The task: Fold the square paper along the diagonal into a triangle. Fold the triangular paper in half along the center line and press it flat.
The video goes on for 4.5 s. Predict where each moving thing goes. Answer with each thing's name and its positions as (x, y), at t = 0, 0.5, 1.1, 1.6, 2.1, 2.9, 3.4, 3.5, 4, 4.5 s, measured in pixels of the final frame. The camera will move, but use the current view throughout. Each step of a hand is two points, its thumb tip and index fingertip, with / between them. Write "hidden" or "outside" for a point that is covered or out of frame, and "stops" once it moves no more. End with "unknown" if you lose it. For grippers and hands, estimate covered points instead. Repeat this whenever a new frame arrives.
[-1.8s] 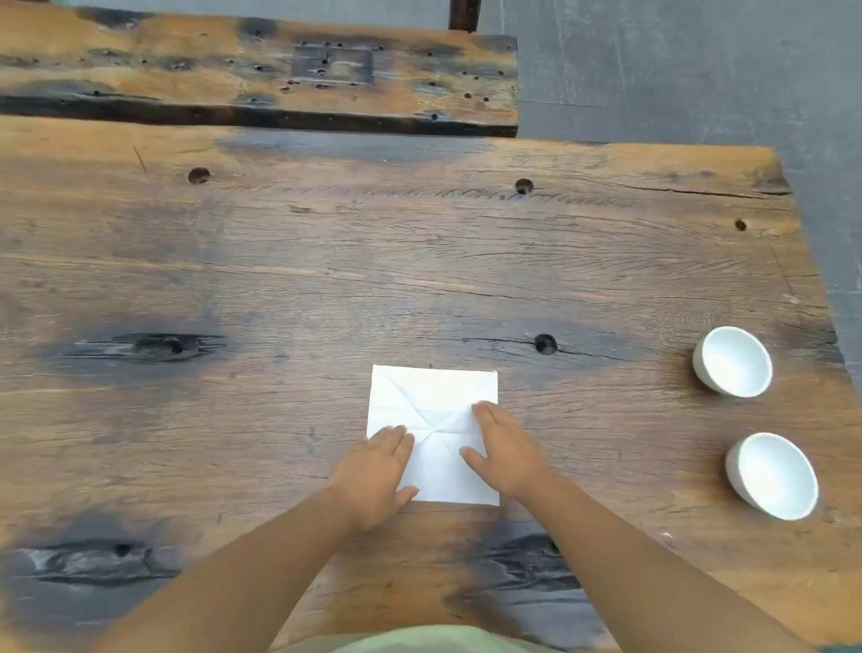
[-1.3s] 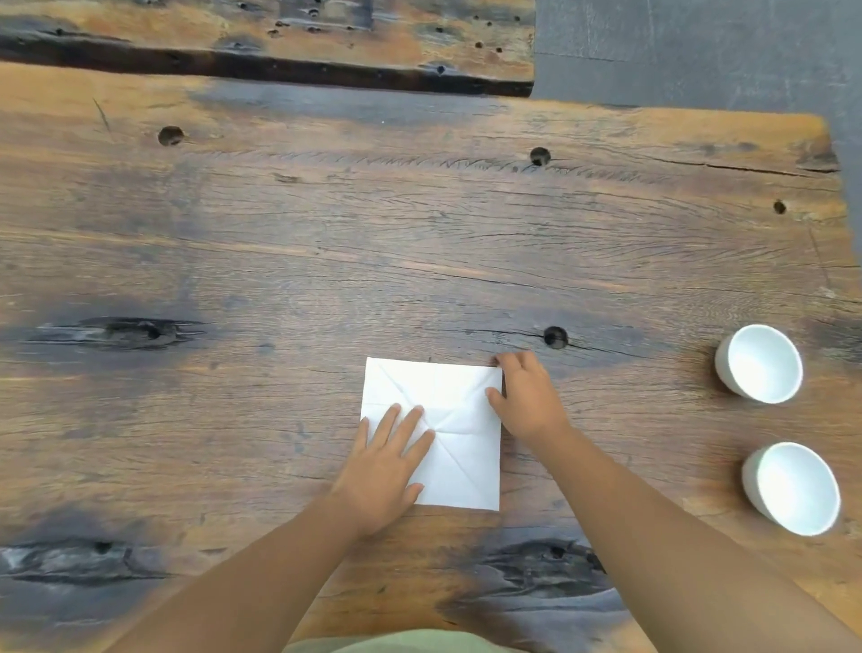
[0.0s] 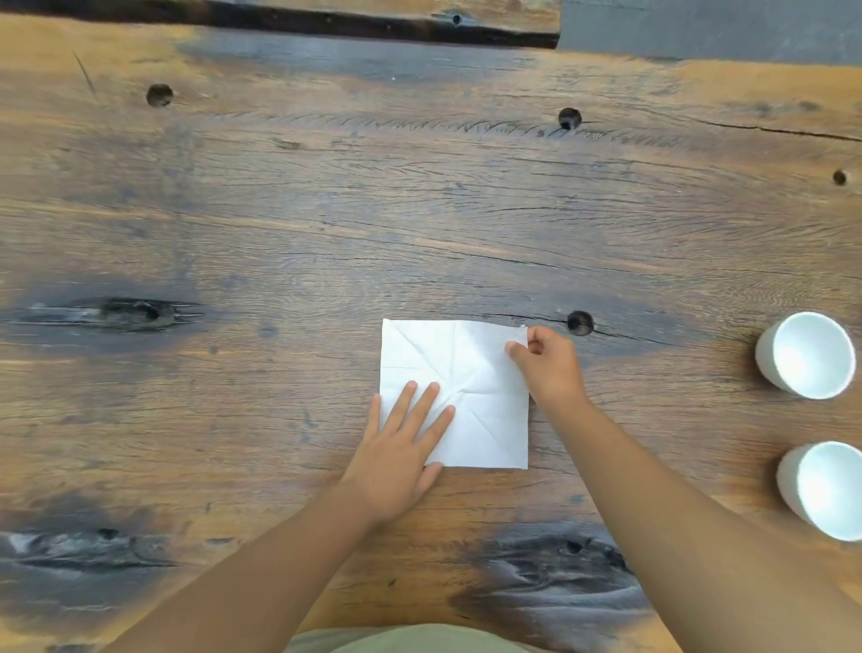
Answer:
white folding paper: (454, 394) (412, 420) (414, 421) (414, 423) (410, 424) (433, 426) stops
left hand: (440, 458)/(448, 404) (402, 508)/(404, 445) (384, 529)/(378, 462) (366, 530)/(365, 467) (406, 452)/(406, 398) (414, 484)/(406, 431) (430, 450)/(427, 395) (430, 453)/(426, 395) (428, 452)/(427, 396) (424, 449)/(427, 395)
right hand: (509, 347)/(520, 358) (438, 406)/(445, 415) (413, 459)/(396, 437) (417, 472)/(394, 442) (460, 464)/(448, 432) (471, 442)/(466, 391) (442, 443)/(435, 386) (444, 442)/(435, 386) (522, 430)/(522, 373) (443, 447)/(437, 389)

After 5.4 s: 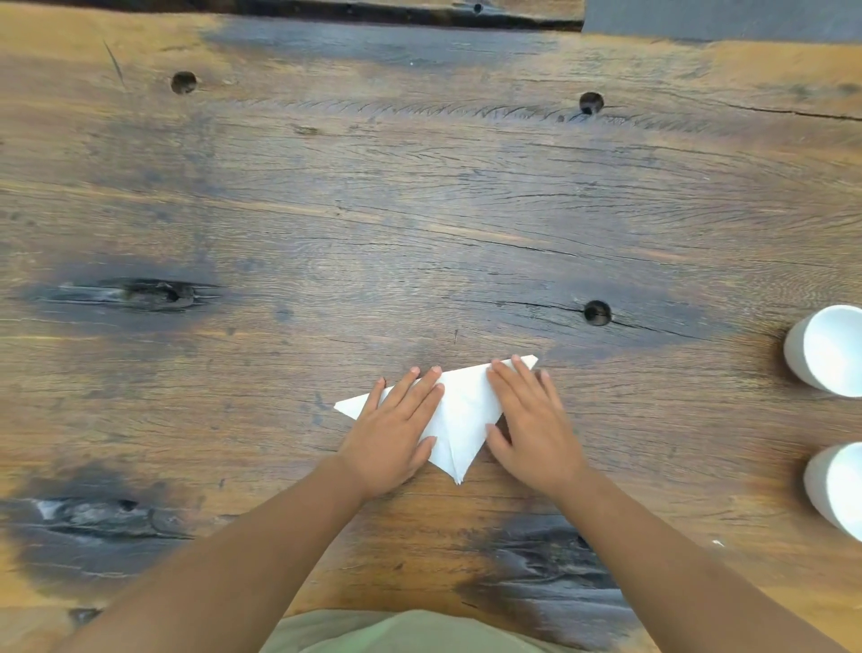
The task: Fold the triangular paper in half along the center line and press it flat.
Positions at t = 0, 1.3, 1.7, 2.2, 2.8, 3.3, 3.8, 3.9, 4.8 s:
left hand: (433, 433)/(437, 382) (359, 466)/(346, 417) (433, 443)/(421, 385) (352, 477)/(344, 422) (409, 419)/(410, 374) (417, 406)/(432, 373) (416, 407)/(439, 390) (417, 406)/(430, 401) (419, 411)/(424, 406)
right hand: (491, 423)/(492, 370) (449, 442)/(433, 383) (446, 441)/(431, 382) (449, 441)/(433, 381) (470, 430)/(475, 392) (434, 425)/(458, 427) (439, 426)/(445, 425) (447, 422)/(452, 422) (474, 400)/(459, 399)

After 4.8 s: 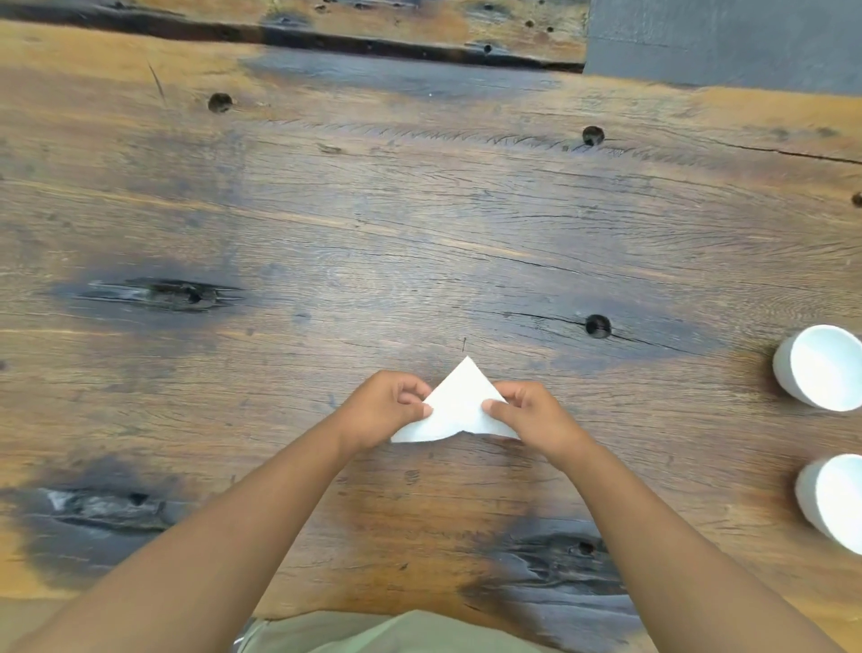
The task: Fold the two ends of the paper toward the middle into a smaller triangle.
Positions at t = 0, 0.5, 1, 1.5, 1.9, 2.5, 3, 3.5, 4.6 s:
white folding paper: (462, 407) (447, 408) (447, 409) (444, 412) (447, 408) (445, 412) (454, 411) (456, 403) (449, 410)
left hand: (429, 411)/(435, 407) (402, 408)/(409, 412) (392, 395)/(400, 390) (444, 433)/(442, 367) (442, 444)/(441, 365) (441, 450)/(440, 367) (453, 440)/(447, 369) (446, 435)/(442, 370) (394, 504)/(387, 443)
right hand: (482, 402)/(468, 401) (495, 390)/(483, 391) (516, 387)/(507, 384) (448, 434)/(449, 375) (518, 468)/(508, 407) (442, 433)/(447, 379) (519, 475)/(515, 417) (474, 428)/(471, 376) (455, 422)/(451, 363)

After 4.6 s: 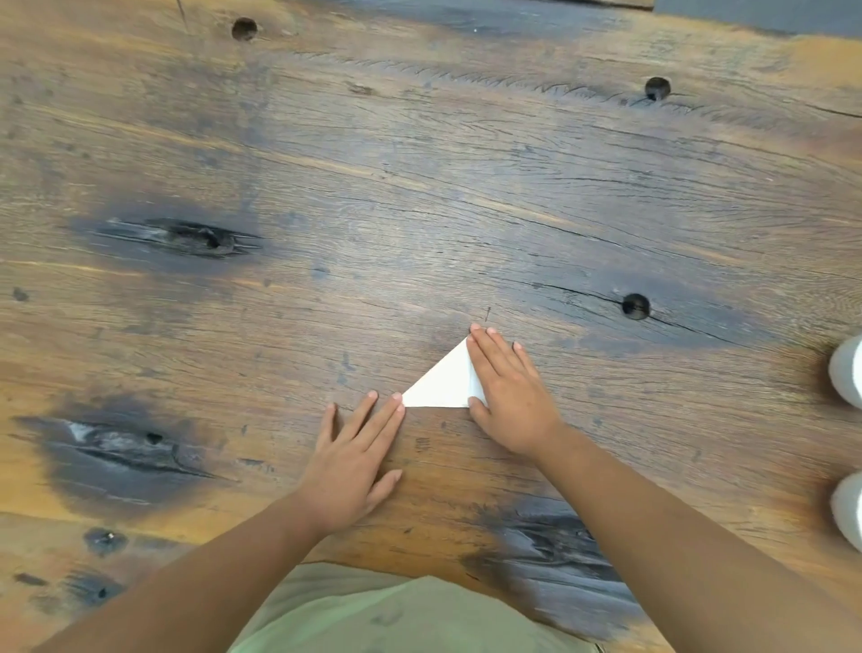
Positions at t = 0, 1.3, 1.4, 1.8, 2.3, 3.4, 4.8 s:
left hand: (402, 470)/(399, 408) (426, 465)/(416, 393) (439, 457)/(431, 385) (472, 440)/(469, 374) (456, 435)/(451, 374) (393, 446)/(408, 401) (457, 426)/(461, 359)
right hand: (472, 394)/(472, 333) (501, 391)/(510, 336) (515, 397)/(526, 351) (518, 391)/(537, 381) (510, 382)/(508, 380) (446, 427)/(438, 369) (474, 417)/(472, 356)

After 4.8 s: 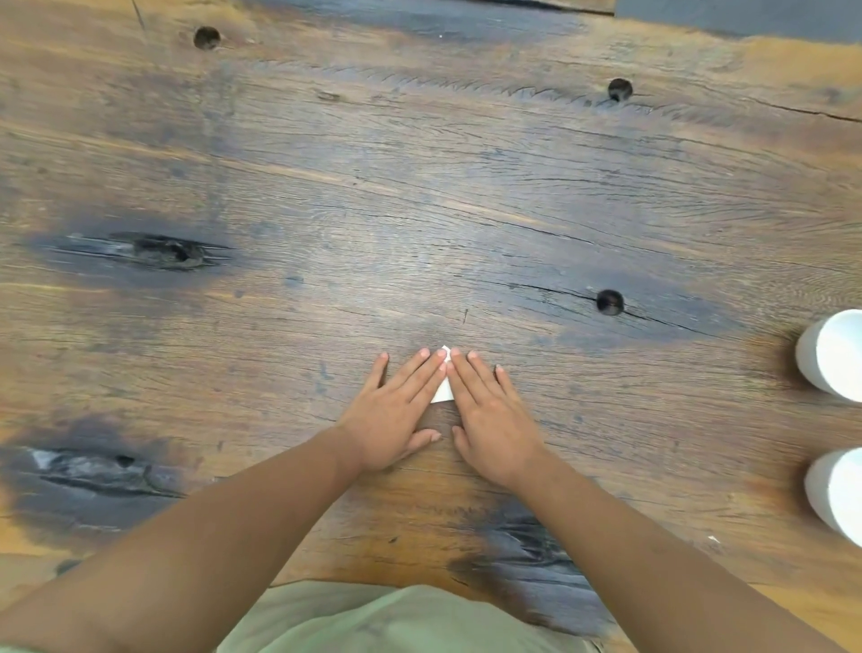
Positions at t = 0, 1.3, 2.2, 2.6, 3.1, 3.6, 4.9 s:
left hand: (439, 430)/(441, 362) (436, 417)/(443, 359) (429, 410)/(445, 360) (437, 421)/(436, 367) (406, 460)/(403, 407) (452, 423)/(440, 364) (408, 460)/(408, 405)
right hand: (456, 420)/(451, 358) (447, 418)/(450, 357) (467, 435)/(467, 374) (436, 426)/(454, 363) (431, 429)/(452, 362) (438, 428)/(453, 363) (485, 450)/(492, 394)

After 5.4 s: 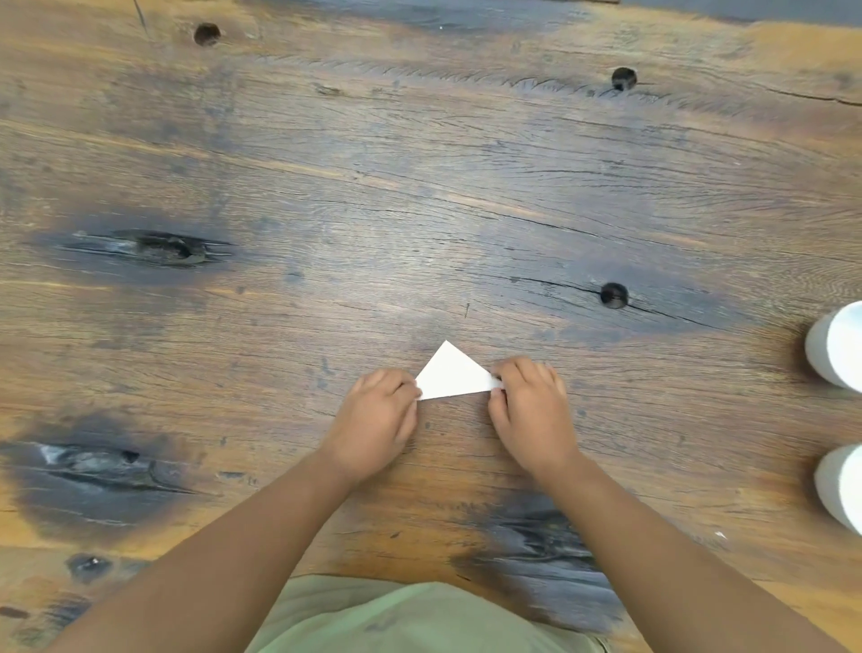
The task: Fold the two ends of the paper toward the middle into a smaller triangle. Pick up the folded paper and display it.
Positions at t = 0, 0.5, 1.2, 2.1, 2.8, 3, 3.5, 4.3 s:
white folding paper: (451, 376) (450, 377) (477, 374) hidden hidden hidden hidden hidden
left hand: (411, 402)/(416, 391) (433, 373)/(425, 367) (448, 367)/(440, 360) unknown
right hand: (498, 389)/(494, 374) (476, 363)/(479, 350) (496, 369)/(505, 370) unknown

